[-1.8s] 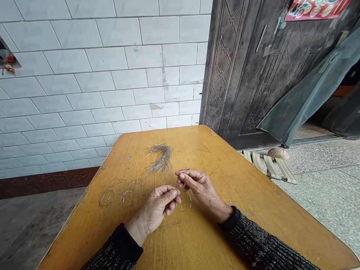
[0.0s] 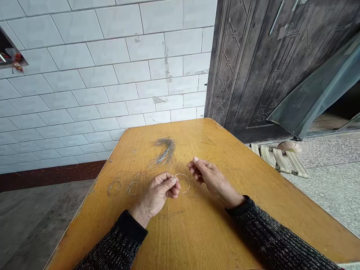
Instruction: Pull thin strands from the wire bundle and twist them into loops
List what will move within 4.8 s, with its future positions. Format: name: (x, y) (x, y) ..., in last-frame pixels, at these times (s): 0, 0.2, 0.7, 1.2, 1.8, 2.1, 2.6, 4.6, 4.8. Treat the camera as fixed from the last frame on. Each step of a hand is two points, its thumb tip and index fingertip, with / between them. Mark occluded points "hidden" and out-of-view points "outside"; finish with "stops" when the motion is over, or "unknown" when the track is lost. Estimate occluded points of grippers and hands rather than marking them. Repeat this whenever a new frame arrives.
thin metal wire strand: (182, 183) (181, 179) (182, 178) (180, 180) (132, 177) (133, 187) (143, 187) hidden hidden
left hand: (176, 179)/(176, 183) (174, 176)/(176, 179) (176, 180)/(177, 179) (175, 182)/(174, 181) (130, 175)/(130, 171) (131, 185)/(131, 183) (143, 188)/(143, 186) (146, 181)/(152, 183) (146, 181)/(151, 184)
right hand: (193, 159)/(190, 169) (183, 170)/(189, 180) (184, 168)/(190, 179) (183, 171)/(188, 180) (183, 176)/(188, 183) (183, 175)/(187, 182) (184, 176)/(188, 183) (193, 147)/(185, 148) (200, 138)/(195, 136)

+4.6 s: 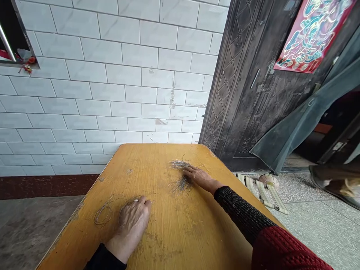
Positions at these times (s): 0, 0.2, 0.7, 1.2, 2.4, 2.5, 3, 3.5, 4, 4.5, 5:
thin metal wire strand: hidden hidden (191, 163) (201, 157) (196, 195) (195, 196) (193, 196) (194, 194) (190, 193) (189, 198) (187, 201)
left hand: (142, 208)/(147, 211) (143, 207)/(147, 212) (145, 206)/(148, 211) (147, 202)/(150, 205) (186, 197)/(187, 202) (186, 198)/(188, 200) (187, 200)/(186, 198) (185, 198)/(187, 195) (186, 201)/(186, 190) (184, 207)/(186, 190) (182, 210)/(189, 194)
right hand: (192, 173)/(183, 174) (199, 165)/(193, 162) (192, 158)/(194, 163) (205, 148)/(205, 151) (207, 186)/(204, 192) (207, 186)/(206, 194) (207, 188)/(204, 193) (205, 189)/(204, 196) (195, 196)/(191, 193) (197, 202)/(185, 198) (192, 204)/(183, 199)

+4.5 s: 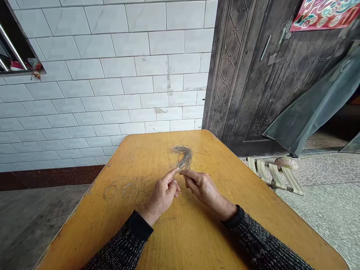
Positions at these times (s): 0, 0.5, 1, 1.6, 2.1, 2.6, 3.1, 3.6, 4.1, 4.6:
thin metal wire strand: (181, 175) (180, 179) (180, 181) (184, 189) (184, 193) (179, 176) (177, 173) (176, 172) (182, 182) (180, 181)
left hand: (176, 183)/(180, 169) (175, 186)/(182, 173) (172, 187)/(180, 177) (179, 181)/(182, 188) (181, 190)/(183, 191) (177, 183)/(179, 184) (174, 177)/(175, 178) (174, 179)/(176, 180) (176, 181)/(180, 185) (178, 182)/(181, 186)
right hand: (187, 178)/(177, 175) (185, 181)/(177, 178) (183, 180)/(181, 180) (183, 179)/(184, 183) (179, 181)/(182, 184) (185, 174)/(183, 178) (186, 175)/(185, 180) (186, 174)/(184, 177) (186, 173)/(188, 178) (182, 178)/(179, 182)

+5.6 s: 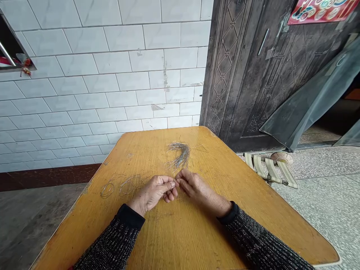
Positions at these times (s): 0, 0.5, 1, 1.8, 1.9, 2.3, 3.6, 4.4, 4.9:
thin metal wire strand: (177, 184) (179, 179) (178, 186) (180, 177) (181, 176) (181, 176) (177, 175) stops
left hand: (177, 183)/(175, 192) (176, 181)/(176, 187) (178, 185)/(175, 194) (177, 180)/(178, 183) (177, 179)/(178, 182) (179, 181)/(180, 185) (170, 175)/(172, 173) (176, 180)/(179, 177) (177, 182)/(177, 176)
right hand: (178, 180)/(178, 184) (181, 175)/(185, 180) (180, 179)/(174, 171) (183, 172)/(180, 160) (183, 172)/(180, 160) (183, 172)/(179, 159) (181, 170)/(184, 177) (178, 173)/(183, 180) (177, 174)/(180, 178)

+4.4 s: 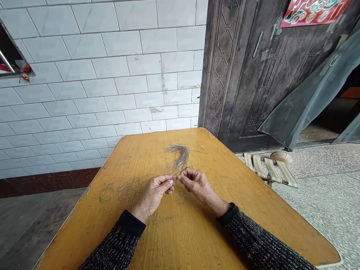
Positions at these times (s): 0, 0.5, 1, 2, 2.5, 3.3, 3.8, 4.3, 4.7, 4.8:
left hand: (175, 182)/(178, 179) (176, 184)/(176, 179) (178, 185)/(177, 183) (177, 184)/(176, 180) (176, 185)/(175, 181) (173, 183)/(173, 179) (175, 185)/(174, 182) (172, 185)/(172, 182) stops
right hand: (176, 175)/(182, 182) (176, 176)/(179, 180) (176, 179)/(179, 184) (177, 179)/(178, 184) (175, 181)/(175, 186) (185, 173)/(180, 165) (187, 174)/(182, 173) (187, 175)/(182, 172) stops

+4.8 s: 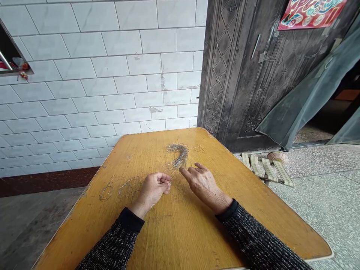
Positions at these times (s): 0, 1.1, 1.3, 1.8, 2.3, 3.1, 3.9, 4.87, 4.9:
left hand: (171, 184)/(170, 181) (167, 174)/(165, 174) (162, 169)/(165, 173) (174, 180)/(172, 176) (173, 176)/(172, 176) (176, 179)/(177, 182) (179, 185)/(178, 187) (178, 182)/(176, 185) (178, 183)/(176, 185)
right hand: (189, 174)/(181, 171) (175, 173)/(180, 179) (176, 173)/(180, 179) (177, 173)/(177, 174) (179, 170)/(177, 170) (181, 180)/(175, 181) (176, 178)/(175, 180) (174, 175)/(172, 178) (175, 174)/(173, 179)

